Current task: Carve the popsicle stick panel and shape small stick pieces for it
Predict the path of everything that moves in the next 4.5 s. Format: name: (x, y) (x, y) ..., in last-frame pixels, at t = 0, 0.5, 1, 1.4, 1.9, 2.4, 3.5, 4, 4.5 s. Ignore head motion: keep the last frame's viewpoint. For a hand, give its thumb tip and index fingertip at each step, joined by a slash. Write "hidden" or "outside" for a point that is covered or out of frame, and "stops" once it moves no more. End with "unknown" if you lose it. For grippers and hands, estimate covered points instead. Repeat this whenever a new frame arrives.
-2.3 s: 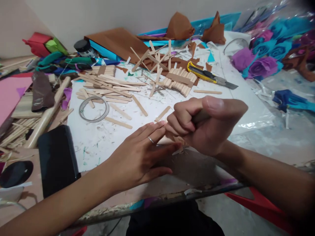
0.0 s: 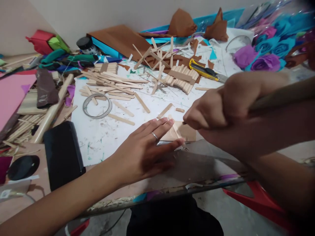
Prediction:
carving tool with olive-brown handle: (266, 102) (211, 112) (220, 106) (205, 113) (198, 130) (193, 146) (213, 103) (208, 101) (184, 112)
popsicle stick panel: (180, 132) (174, 135) (173, 132) (170, 131) (169, 130) (172, 129) (177, 134) (178, 134) (176, 135)
left hand: (171, 164)/(183, 143) (173, 166)/(182, 143) (173, 168)/(184, 142) (177, 171)/(186, 140) (178, 169)/(184, 138) (175, 162)/(178, 142) (163, 148)/(172, 146) (162, 149)/(178, 138) (171, 142)/(174, 137)

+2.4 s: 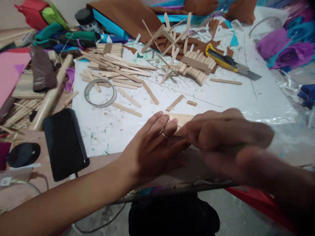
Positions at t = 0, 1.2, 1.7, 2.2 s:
carving tool with olive-brown handle: (229, 146) (261, 92) (249, 90) (210, 104)
popsicle stick panel: (181, 123) (189, 129) (190, 129) (188, 130)
left hand: (183, 158)/(187, 137) (173, 143)/(183, 141) (170, 144)/(191, 133) (182, 137)/(186, 132)

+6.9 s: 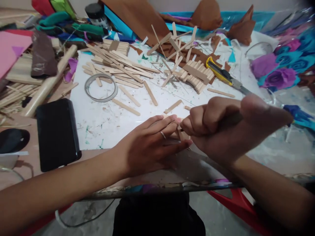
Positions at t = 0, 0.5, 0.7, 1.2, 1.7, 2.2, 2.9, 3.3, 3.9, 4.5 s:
carving tool with olive-brown handle: (229, 121) (236, 125) (232, 114) (232, 119) (225, 118) (217, 147) (228, 130) (232, 128) (227, 118) (218, 128)
right hand: (231, 80)/(222, 131) (296, 63)/(239, 129) unknown

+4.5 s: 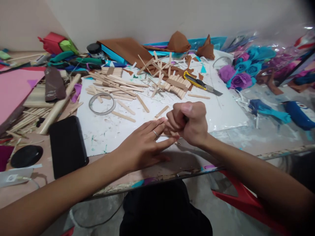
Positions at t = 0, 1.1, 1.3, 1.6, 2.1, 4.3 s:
carving tool with olive-brown handle: (185, 119) (216, 105) (224, 102) (192, 113) (191, 114) (178, 127)

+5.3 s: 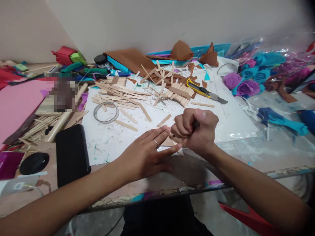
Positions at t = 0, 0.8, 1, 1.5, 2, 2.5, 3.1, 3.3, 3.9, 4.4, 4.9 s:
carving tool with olive-brown handle: (195, 123) (195, 119) (197, 111) (181, 132) (194, 129) (195, 128) (198, 114) (194, 125) (195, 137) (198, 120) (190, 121)
popsicle stick panel: (171, 140) (173, 140) (175, 141) (170, 142) (173, 141) (172, 140) (173, 139) (172, 140) (172, 140) (178, 141) (175, 140)
left hand: (171, 167)/(181, 148) (170, 168)/(180, 147) (170, 169)/(180, 148) (171, 171)/(180, 149) (171, 170)/(179, 147) (171, 170)/(178, 148) (170, 169)/(181, 147) (170, 170)/(180, 148) (173, 174)/(179, 147) (165, 160)/(169, 154) (165, 150)/(174, 147)
right hand: (197, 105)/(195, 133) (200, 90)/(195, 126) (203, 83)/(196, 120) (182, 109)/(188, 133) (192, 110)/(196, 136) (191, 112)/(195, 137) (203, 88)/(198, 123) (193, 104)/(192, 132) (207, 115)/(206, 142) (194, 96)/(197, 128) (185, 94)/(192, 125)

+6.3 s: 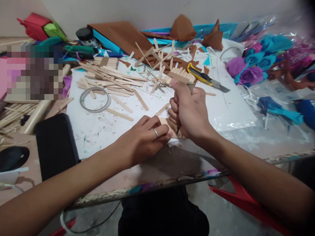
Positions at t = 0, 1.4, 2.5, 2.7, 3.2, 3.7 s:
carving tool with olive-brown handle: (184, 105) (207, 104) (188, 101) (188, 99) (184, 100) (176, 101)
left hand: (168, 135)/(169, 137) (162, 136)/(166, 136) stops
right hand: (172, 75)/(187, 102) (230, 55)/(201, 114) (195, 49)/(189, 104) (185, 56)/(189, 104) (183, 53)/(186, 101) (163, 64)/(178, 98)

